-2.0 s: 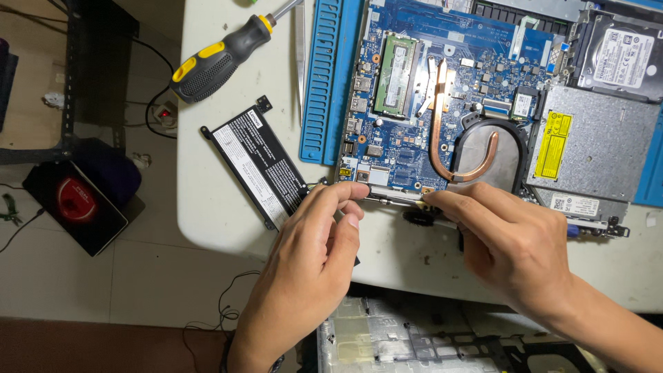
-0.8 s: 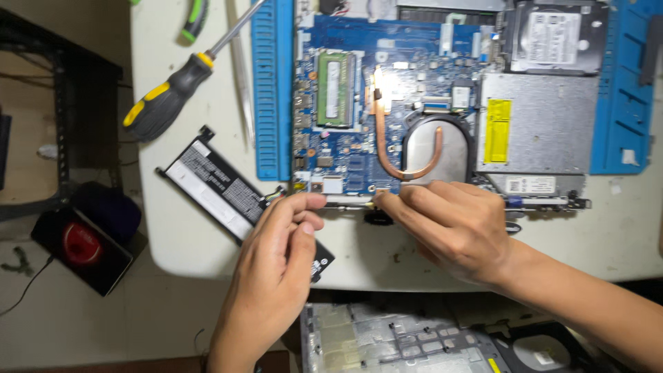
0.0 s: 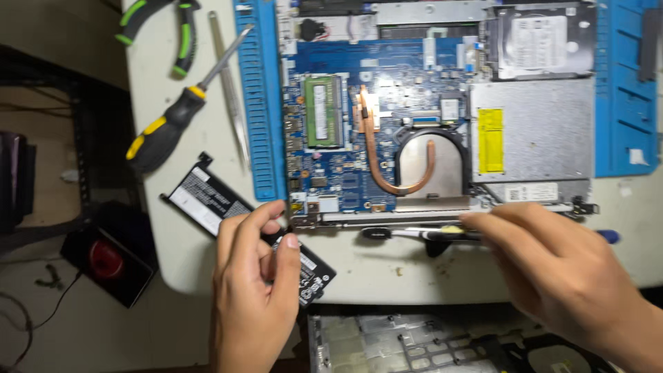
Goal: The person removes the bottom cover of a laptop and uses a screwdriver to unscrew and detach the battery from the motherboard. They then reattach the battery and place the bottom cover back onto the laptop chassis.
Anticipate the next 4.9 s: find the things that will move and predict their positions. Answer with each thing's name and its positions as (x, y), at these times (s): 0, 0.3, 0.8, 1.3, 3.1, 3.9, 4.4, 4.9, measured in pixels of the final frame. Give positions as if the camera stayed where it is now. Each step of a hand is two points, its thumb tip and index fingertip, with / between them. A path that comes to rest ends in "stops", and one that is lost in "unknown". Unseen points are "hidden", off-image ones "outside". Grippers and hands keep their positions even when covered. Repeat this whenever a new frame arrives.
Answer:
dark gray laptop bottom cover: (456, 350) (456, 350) (456, 350) (456, 350) (492, 346) (446, 105) (451, 110) (445, 121)
black precision screwdriver with blue cap: (502, 233) (512, 219) (481, 239) (449, 273) (446, 256) stops
left hand: (287, 240)/(281, 205) (294, 237)/(290, 198) (292, 232)/(292, 199) (309, 233)/(321, 201) outside/(248, 298) (313, 65)/(275, 15) (318, 68)/(296, 24) (330, 49)/(294, 0)
right hand: (491, 242)/(472, 215) (518, 225)/(498, 203) (495, 253)/(473, 225) (481, 279)/(444, 263) outside (606, 33)/(619, 6) (614, 44)/(630, 10) (596, 29)/(603, 40)

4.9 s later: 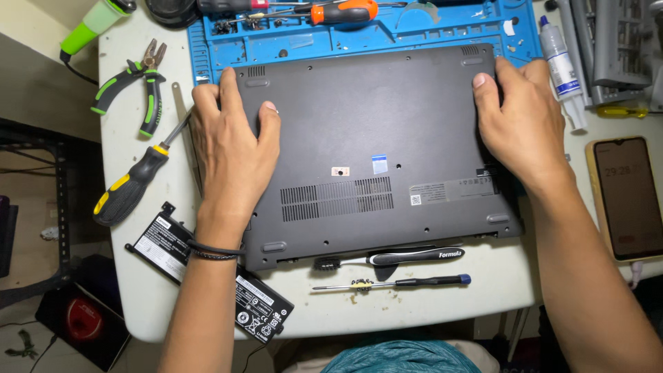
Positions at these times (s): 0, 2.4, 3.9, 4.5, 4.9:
dark gray laptop bottom cover: (373, 157) (354, 131) (351, 130) (362, 150) (388, 181)
laptop chassis with blue motherboard: (373, 163) (349, 87) (358, 105) (366, 155) (394, 198)
left hand: (265, 107)/(232, 71) (115, 130)/(97, 83) (224, 200)/(163, 149) (206, 220)/(201, 153) (239, 221)/(234, 134)
right hand: (484, 75)/(496, 82) (515, 134)/outside (556, 136)/(554, 119) (585, 141)/(534, 131) (558, 146)/(533, 152)

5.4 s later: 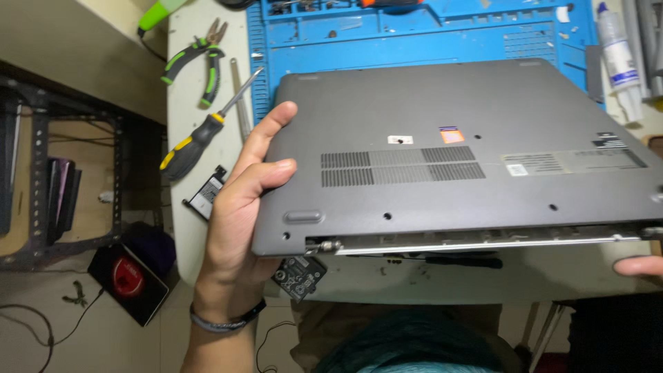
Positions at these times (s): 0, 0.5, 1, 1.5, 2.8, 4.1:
dark gray laptop bottom cover: (445, 145) (447, 127) (402, 159) (433, 143) (429, 116) (417, 121)
laptop chassis with blue motherboard: (448, 161) (448, 143) (403, 170) (432, 150) (428, 123) (417, 127)
left hand: (287, 168)/(292, 107) (269, 261)/(289, 153) (219, 235)/(217, 243) unknown

